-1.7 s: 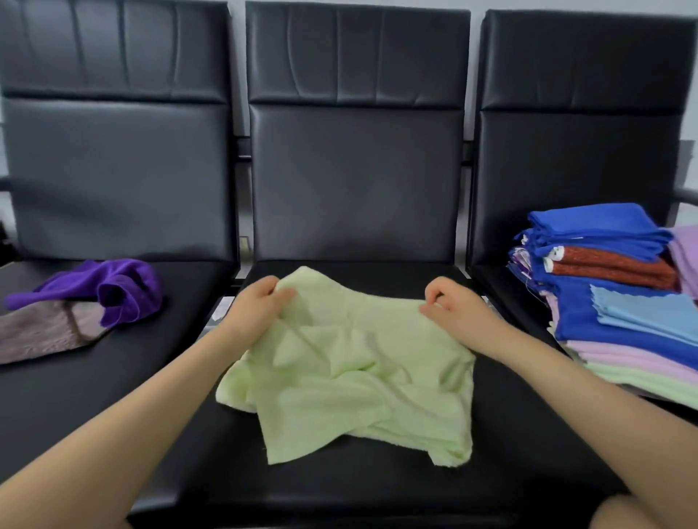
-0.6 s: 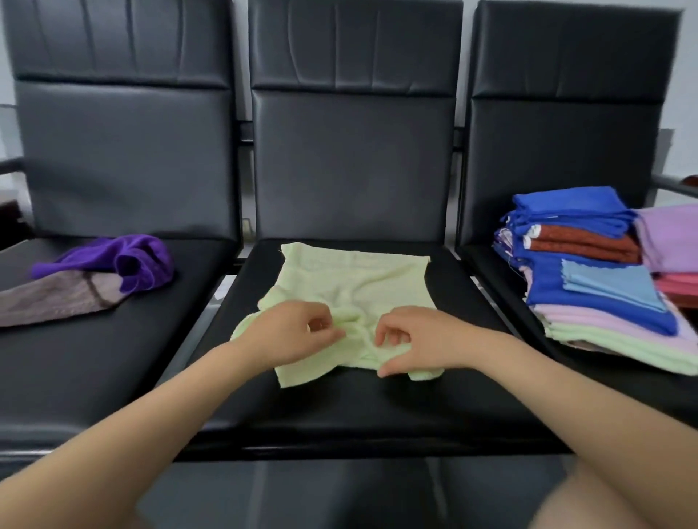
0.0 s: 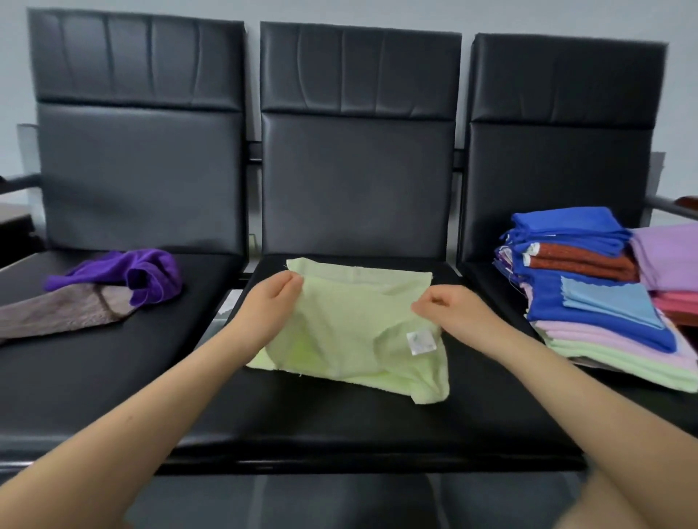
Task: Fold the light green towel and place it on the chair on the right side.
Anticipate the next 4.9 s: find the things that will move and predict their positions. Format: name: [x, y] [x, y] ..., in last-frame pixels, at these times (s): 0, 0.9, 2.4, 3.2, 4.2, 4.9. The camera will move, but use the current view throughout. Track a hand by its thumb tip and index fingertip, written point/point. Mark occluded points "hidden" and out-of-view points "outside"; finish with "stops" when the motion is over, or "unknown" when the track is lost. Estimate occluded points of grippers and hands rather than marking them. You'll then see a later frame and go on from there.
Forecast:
light green towel: [354, 329] [362, 329] [344, 356] [347, 356] [362, 264] [357, 344]
left hand: [298, 275]/[297, 297] [281, 257]/[282, 274] [278, 292]/[282, 294] [272, 309]/[264, 315] [240, 153]/[247, 156] [222, 194]/[230, 195]
right hand: [410, 305]/[416, 319] [423, 292]/[423, 302] [406, 295]/[403, 295] [416, 302]/[422, 300] [485, 154]/[471, 165] [474, 194]/[479, 204]

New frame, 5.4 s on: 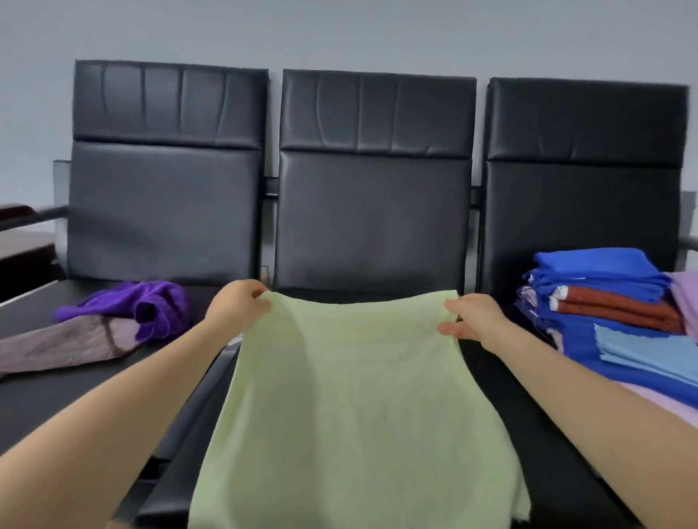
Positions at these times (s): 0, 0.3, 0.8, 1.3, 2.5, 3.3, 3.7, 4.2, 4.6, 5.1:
light green towel: [358, 414] [353, 408] [365, 394] [357, 388] [350, 376] [393, 434] [391, 396] [388, 386] [383, 384] [348, 378]
left hand: [265, 303]/[270, 301] [273, 308]/[278, 300] [341, 349]/[347, 348] [373, 446]/[369, 439] [363, 445]/[340, 413] [289, 425]/[262, 442] [300, 338]/[299, 347] [304, 335]/[305, 315] [289, 349]/[284, 331] [292, 329]/[303, 329]
right hand: [443, 309]/[446, 311] [439, 322]/[440, 313] [459, 362]/[468, 372] [482, 436]/[510, 445] [452, 413]/[430, 413] [496, 389]/[501, 404] [475, 344]/[475, 355] [461, 346]/[473, 338] [462, 366]/[489, 370] [379, 323]/[373, 328]

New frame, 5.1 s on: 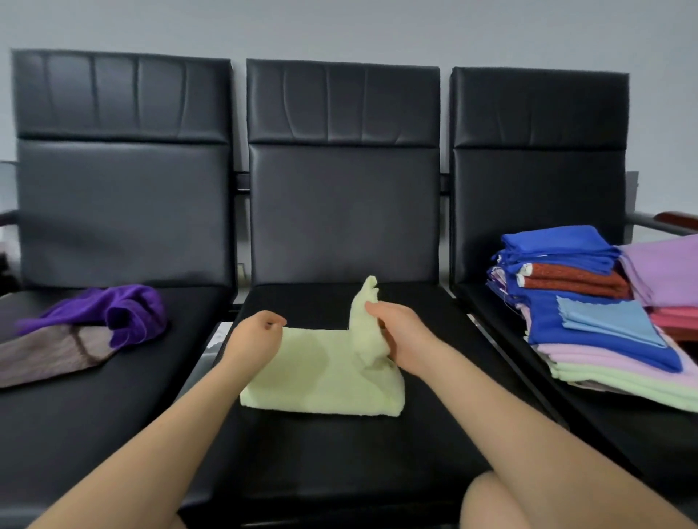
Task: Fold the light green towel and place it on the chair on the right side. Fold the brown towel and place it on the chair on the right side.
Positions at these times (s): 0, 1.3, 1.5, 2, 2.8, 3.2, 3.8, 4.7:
light green towel: [333, 365] [347, 361] [389, 339] [593, 260] [588, 311] stops
brown towel: [49, 352] [49, 352] [49, 352] [49, 352] [49, 352] [49, 352] outside outside
left hand: [274, 322]/[284, 321] [326, 336]/[321, 339] [362, 313]/[364, 302] [546, 259]/[524, 236] [381, 271]/[367, 263] [136, 326]/[140, 323] outside outside
right hand: [360, 308]/[354, 314] [363, 339]/[367, 339] [414, 320]/[414, 320] [647, 240]/[640, 240] [467, 286]/[461, 304] [263, 323]/[256, 338] [37, 349]/[68, 347] outside

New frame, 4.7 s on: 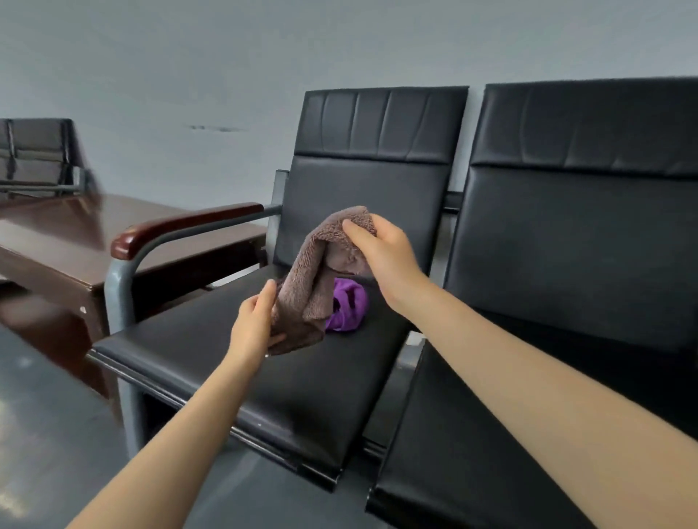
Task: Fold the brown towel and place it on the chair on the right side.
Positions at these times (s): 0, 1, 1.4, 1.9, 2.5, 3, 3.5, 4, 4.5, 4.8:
brown towel: [316, 273] [696, 445] [657, 445] [697, 400] [675, 473] [596, 483] [588, 468] [625, 479] [625, 479] [608, 469]
left hand: [273, 282]/[281, 292] [566, 335]/[575, 347] [549, 347]/[559, 356] [534, 349]/[507, 351] [517, 278]/[517, 295] [489, 337]/[492, 331] [507, 367]/[501, 352] [561, 457]/[563, 453] outside/[550, 513] outside/[551, 515]
right hand: [346, 225]/[339, 226] [656, 404]/[621, 414] [639, 389]/[609, 409] outside outside [682, 408]/[665, 399] [671, 426]/[669, 403] [628, 520]/[639, 524] outside outside

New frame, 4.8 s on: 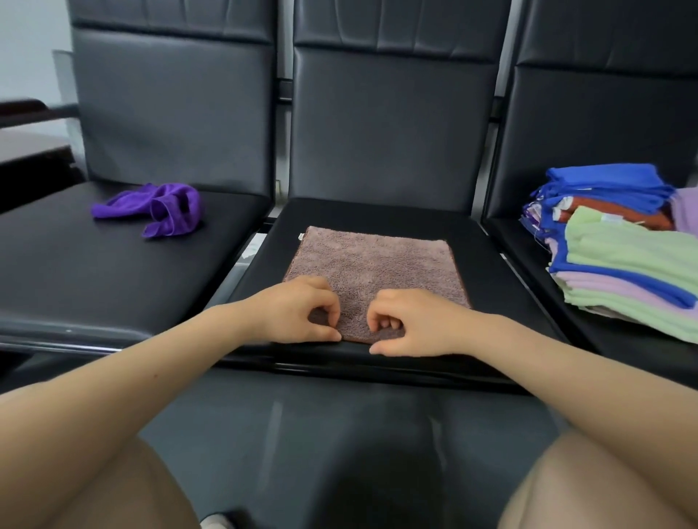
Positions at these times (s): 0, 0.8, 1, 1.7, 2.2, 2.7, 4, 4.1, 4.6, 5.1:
brown towel: [365, 281] [363, 268] [371, 266] [358, 279] [349, 287] [357, 282] [348, 267] [341, 267] [334, 272] [425, 237]
left hand: [339, 335]/[333, 324] [315, 270]/[300, 276] [302, 256]/[295, 274] [283, 234]/[279, 247] [283, 254]/[285, 251] [340, 263]/[337, 261] [287, 255]/[298, 251] [283, 250]/[293, 249] [295, 245]/[284, 274] [398, 241]/[403, 234]
right hand: [371, 347]/[374, 332] [429, 269]/[418, 268] [442, 278]/[428, 262] [416, 245]/[413, 247] [409, 257]/[405, 253] [404, 268]/[431, 279] [372, 223]/[372, 216] [355, 227]/[354, 224] [362, 248]/[363, 248] [446, 228]/[445, 235]

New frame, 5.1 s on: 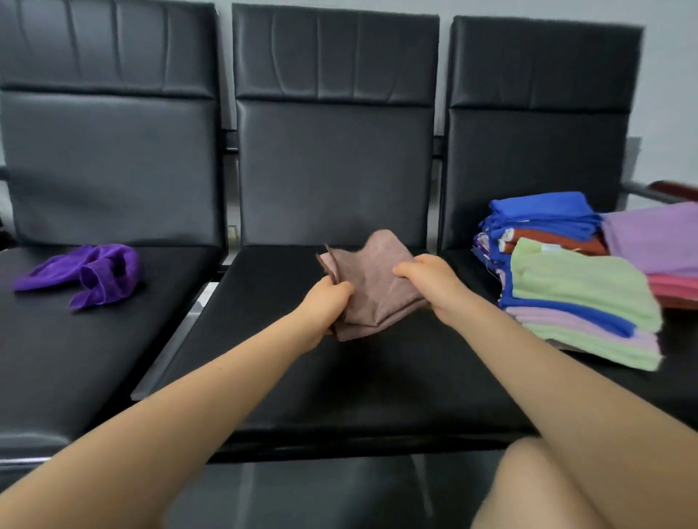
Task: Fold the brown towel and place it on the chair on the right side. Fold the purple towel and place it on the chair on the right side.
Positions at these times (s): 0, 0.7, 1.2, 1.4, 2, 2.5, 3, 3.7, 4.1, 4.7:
brown towel: [373, 286] [600, 271] [610, 273] stops
purple towel: [93, 273] [93, 273] [93, 273] [93, 273] [71, 267] [93, 303] [191, 251] [327, 308] [325, 318] [299, 322]
left hand: [346, 292]/[353, 282] [542, 261]/[545, 274] [290, 246]/[300, 255] [194, 255]/[208, 257] [9, 321]/[25, 318] [83, 282]/[89, 282] [164, 218]/[183, 239] [331, 271]/[330, 267] [317, 264]/[321, 277] [265, 257]/[260, 277]
right hand: [393, 274]/[394, 280] [629, 275]/[661, 286] [377, 264]/[373, 280] [284, 275]/[280, 289] [81, 278]/[125, 263] [90, 266]/[106, 289] [229, 192]/[219, 211] [390, 240]/[381, 256] [380, 243]/[392, 272] [385, 275]/[389, 291]

